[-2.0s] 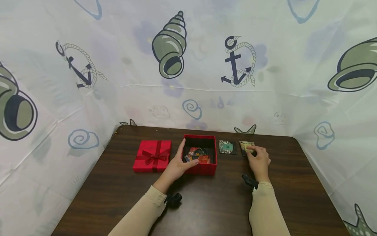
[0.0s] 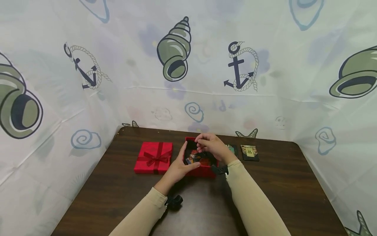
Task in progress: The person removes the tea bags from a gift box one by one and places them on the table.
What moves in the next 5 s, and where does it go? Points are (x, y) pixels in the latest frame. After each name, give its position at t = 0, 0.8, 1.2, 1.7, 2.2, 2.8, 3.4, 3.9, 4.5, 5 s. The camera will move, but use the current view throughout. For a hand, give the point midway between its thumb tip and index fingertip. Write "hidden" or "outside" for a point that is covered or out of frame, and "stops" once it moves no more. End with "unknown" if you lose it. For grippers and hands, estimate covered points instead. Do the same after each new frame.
black tea bag with orange-red print: (203, 161) (203, 161) (203, 161) hidden hidden hidden (196, 157) (198, 151) (199, 151) (205, 153)
right hand: (192, 141) (187, 147) (186, 151) (186, 156) (188, 158) (189, 162) (188, 150) (192, 140) (193, 144) (199, 146)

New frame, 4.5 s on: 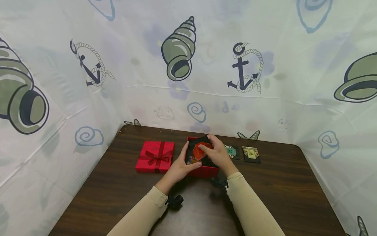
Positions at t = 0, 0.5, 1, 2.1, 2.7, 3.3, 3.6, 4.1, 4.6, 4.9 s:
black tea bag with orange-red print: (201, 151) (207, 153) (214, 153) (269, 150) (275, 158) (271, 157) stops
right hand: (195, 144) (201, 146) (214, 148) (266, 151) (273, 159) (267, 159) (265, 158) (264, 158) (272, 156) (278, 155)

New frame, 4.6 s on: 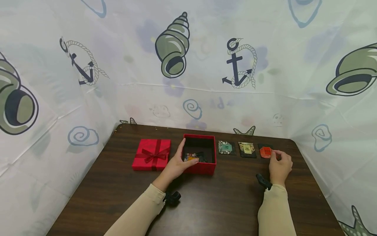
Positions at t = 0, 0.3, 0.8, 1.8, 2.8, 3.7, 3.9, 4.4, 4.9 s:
right hand: (268, 151) (273, 150) (264, 142) (198, 148) (190, 152) (190, 155) (190, 156) (188, 152) (187, 146)

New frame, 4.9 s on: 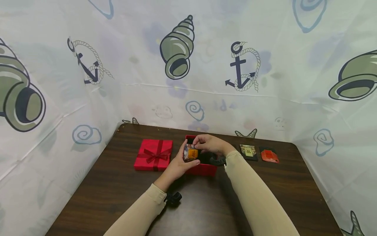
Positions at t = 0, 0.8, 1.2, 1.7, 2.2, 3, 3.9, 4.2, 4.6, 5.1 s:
tea bag with amber label: (192, 153) (191, 142) (198, 141) (202, 141) (208, 147) (221, 169) (225, 181) (231, 177) (231, 170) (231, 170)
right hand: (189, 147) (193, 140) (200, 139) (201, 147) (207, 152) (215, 173) (222, 177) (227, 173) stops

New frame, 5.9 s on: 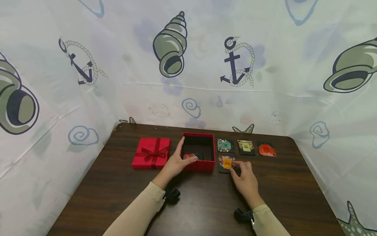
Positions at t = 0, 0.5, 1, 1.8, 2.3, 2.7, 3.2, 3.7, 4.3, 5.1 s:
tea bag with pinkish-red label: (191, 157) (191, 157) (191, 157) (191, 157) (191, 157) (191, 157) (191, 157) (189, 156) (188, 154) (188, 150)
right hand: (226, 165) (233, 164) (221, 151) (195, 137) (190, 146) (191, 145) (187, 152) (187, 156) (186, 154) (185, 145)

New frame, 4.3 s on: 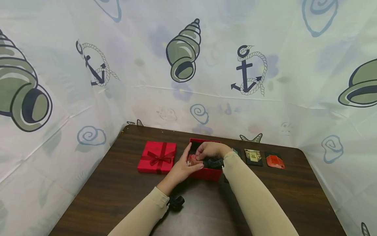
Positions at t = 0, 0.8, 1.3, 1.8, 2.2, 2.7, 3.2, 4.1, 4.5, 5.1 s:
tea bag with pinkish-red label: (195, 160) (195, 155) (201, 142) (207, 139) (211, 142) (221, 152) (237, 166) (262, 176) (262, 176) (258, 176)
right hand: (192, 160) (192, 150) (197, 139) (205, 137) (210, 139) (221, 150) (236, 167) (260, 174) (257, 175) (251, 179)

